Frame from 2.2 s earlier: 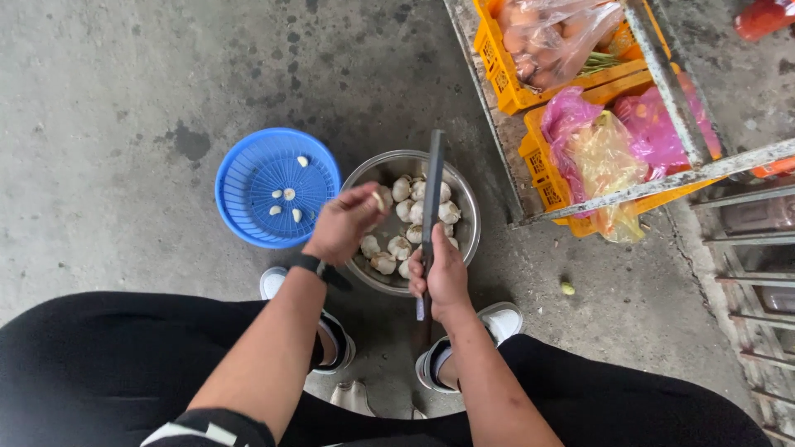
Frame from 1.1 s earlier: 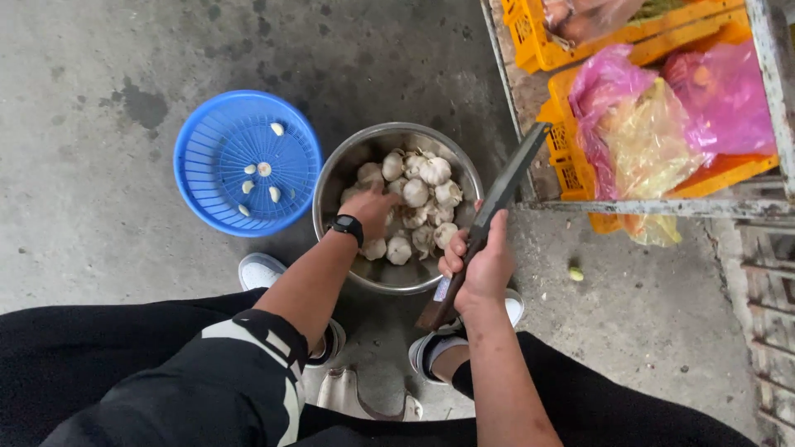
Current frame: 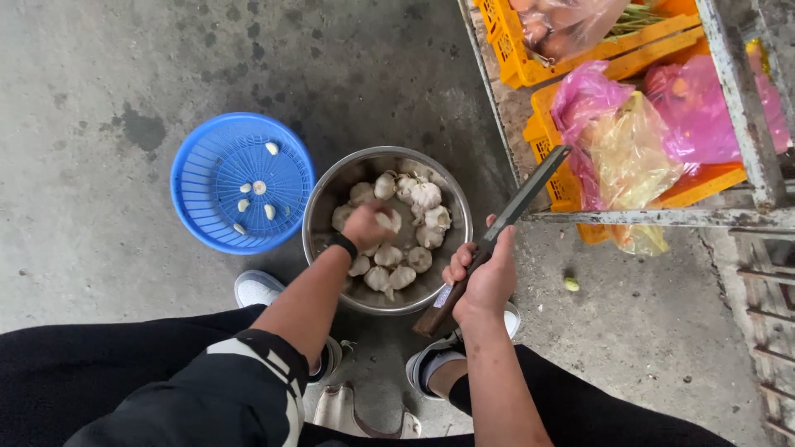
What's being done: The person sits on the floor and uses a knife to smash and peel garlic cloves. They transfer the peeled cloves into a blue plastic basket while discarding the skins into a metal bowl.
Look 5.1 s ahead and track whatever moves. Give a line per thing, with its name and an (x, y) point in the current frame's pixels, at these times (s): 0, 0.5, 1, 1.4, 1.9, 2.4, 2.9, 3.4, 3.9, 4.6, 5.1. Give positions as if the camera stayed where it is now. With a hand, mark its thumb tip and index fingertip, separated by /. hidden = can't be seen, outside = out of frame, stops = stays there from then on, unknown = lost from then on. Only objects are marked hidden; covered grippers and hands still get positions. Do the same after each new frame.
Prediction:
cleaver knife with wooden handle: (493, 236) (489, 237) (480, 236) (465, 239) (462, 239) (455, 246) (410, 241) (394, 238) stops
garlic bulb: hidden hidden hidden hidden hidden hidden (363, 258) (386, 247) (389, 248) (386, 245) (381, 250)
left hand: (394, 237)/(391, 218) (382, 175)/(386, 191) (362, 196)/(370, 183) (366, 220)/(376, 198) (368, 227)/(361, 186) (364, 258)/(360, 253) (361, 266)/(361, 257) (397, 258)/(396, 234) (391, 241)/(395, 250) (394, 246)/(390, 243) (379, 232)/(382, 231)
right hand: (516, 227)/(487, 216) (510, 228)/(481, 218) (497, 227)/(469, 218) (479, 226)/(456, 223) (478, 229)/(456, 224) (465, 230)/(443, 232) (403, 281)/(433, 252) (396, 246)/(392, 247) (409, 253)/(399, 263) (403, 241)/(392, 254) (399, 241)/(387, 261)

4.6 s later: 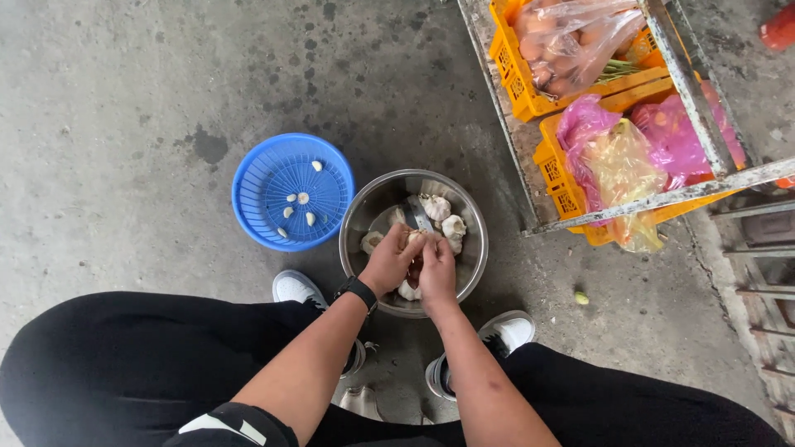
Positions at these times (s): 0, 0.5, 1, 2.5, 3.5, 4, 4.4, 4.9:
garlic bulb: (416, 237) (413, 239) (410, 243) (405, 240) (393, 232) (394, 238) (400, 240) (394, 227)
left hand: (423, 237)/(418, 239) (412, 225)/(412, 228) (417, 233)/(416, 244) (413, 233)/(411, 240) (391, 228)/(394, 233) (389, 221)/(399, 233) (400, 228)/(402, 227) (385, 214)/(392, 231)
right hand: (432, 232)/(421, 243) (430, 227)/(419, 245) (429, 233)/(417, 245) (408, 230)/(411, 243) (398, 229)/(392, 254) (398, 237)/(388, 252) (409, 241)/(402, 254) (420, 245)/(415, 255)

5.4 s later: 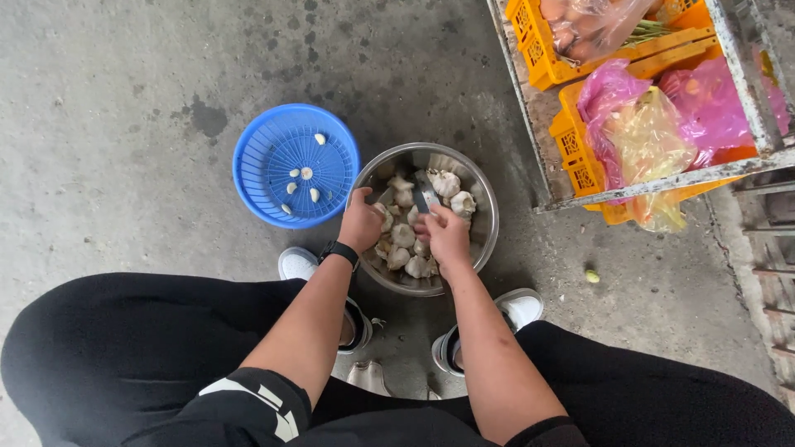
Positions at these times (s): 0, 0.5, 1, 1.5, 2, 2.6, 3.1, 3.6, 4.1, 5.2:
cleaver knife with wooden handle: (430, 205) (430, 205) (430, 205) (437, 205) (463, 221) (435, 255) (406, 232) (402, 224) (419, 239) (430, 236)
left hand: (375, 210)/(371, 194) (406, 237)/(414, 226) (380, 226)/(378, 233) (385, 201)/(385, 207) (387, 207)/(386, 213) (395, 226)/(404, 214) (406, 235)/(413, 217) (404, 228)/(404, 222) (407, 225)/(401, 220) (399, 216)/(408, 210)
right hand: (426, 216)/(433, 207) (413, 238)/(421, 235) (407, 244)/(414, 236) (440, 255)/(448, 242) (442, 246)/(462, 222) (444, 256)/(421, 250) (410, 264)/(420, 221) (402, 252)/(413, 218) (431, 235)/(401, 259) (438, 220)/(420, 272)

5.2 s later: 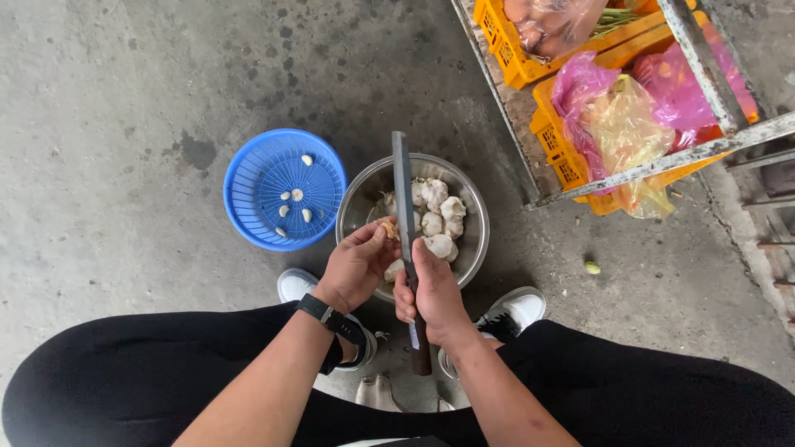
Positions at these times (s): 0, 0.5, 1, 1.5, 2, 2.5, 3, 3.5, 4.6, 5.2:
plump garlic clove: (389, 231) (391, 233) (391, 235) (385, 228) (377, 219) (382, 224) stops
left hand: (385, 227)/(393, 220) (383, 226)/(390, 230) (387, 228)/(396, 232) (389, 230)/(391, 218) (375, 220)/(377, 209) (380, 223)/(383, 215) stops
right hand: (417, 229)/(404, 282) (409, 245)/(394, 233) (411, 245)/(392, 252) (424, 226)/(412, 262) (409, 234)/(398, 233) (402, 244)/(391, 227) (401, 243)/(400, 225) (401, 243)/(389, 234) (426, 232)/(410, 250) (408, 235)/(393, 241)

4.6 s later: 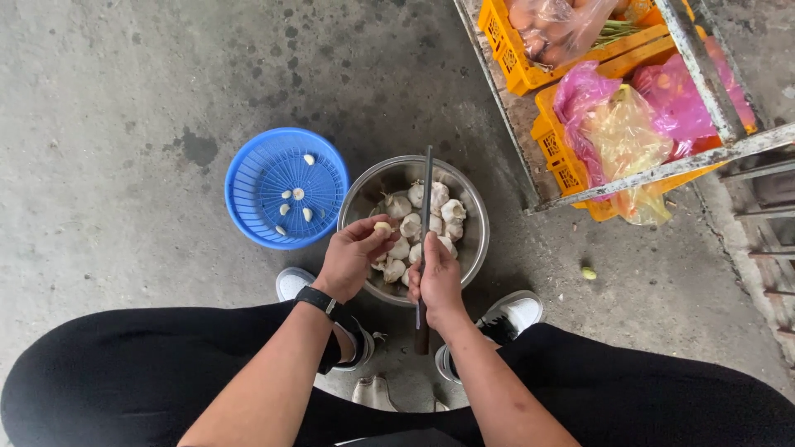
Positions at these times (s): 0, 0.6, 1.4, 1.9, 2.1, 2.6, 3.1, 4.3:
cleaver knife with wooden handle: (424, 246) (409, 248) (412, 244) (412, 244) (424, 239) (400, 247) (423, 242) (421, 250)
left hand: (387, 230)/(387, 215) (393, 232)/(390, 216) (400, 233)/(394, 222) (389, 227)/(401, 221) (385, 227)/(398, 216) (389, 225)/(396, 217) (393, 231)/(398, 219) (394, 233)/(400, 225)
right hand: (429, 234)/(413, 252) (412, 237)/(396, 242) (417, 231)/(404, 266) (420, 230)/(404, 262) (430, 226)/(418, 257) (406, 246)/(400, 228) (428, 237)/(413, 233) (426, 233)/(411, 247)

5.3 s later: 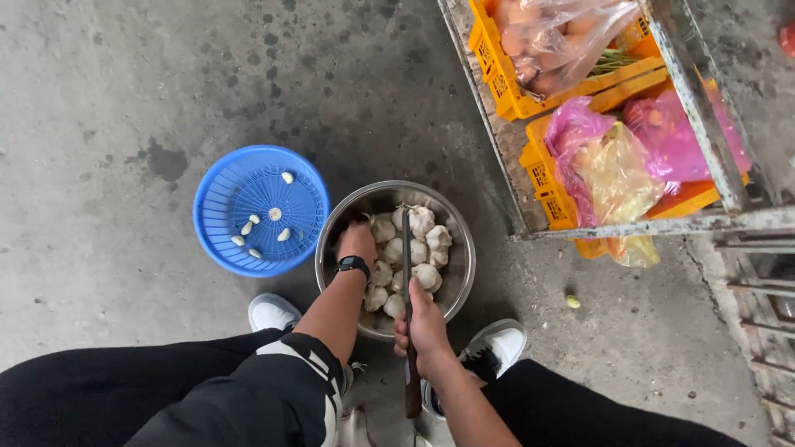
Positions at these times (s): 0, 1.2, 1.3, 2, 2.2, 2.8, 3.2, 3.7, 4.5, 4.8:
cleaver knife with wooden handle: (409, 304) (387, 297) (386, 298) (403, 314) (397, 299) (414, 291) (407, 297) (390, 288) (406, 291) (411, 286)
slender garlic clove: hidden (371, 273) (370, 272) (376, 268) (379, 269) (384, 267) (366, 256) (375, 263) (380, 272) (381, 274)
left hand: (358, 239)/(365, 239) (367, 270)/(370, 273) (368, 269)/(370, 273) (375, 267)/(381, 261) (378, 267)/(382, 261) (383, 276)/(387, 264) (365, 261)/(370, 242) (369, 259)/(373, 260) (378, 270)/(382, 254) (379, 275)/(380, 255)
right hand: (412, 279)/(399, 288) (396, 303)/(372, 285) (395, 303)/(373, 279) (427, 280)/(412, 342) (414, 283)/(397, 334) (433, 276)/(408, 321) (420, 279)/(398, 320) (401, 296)/(382, 272) (421, 282)/(400, 328) (426, 281)/(406, 320)

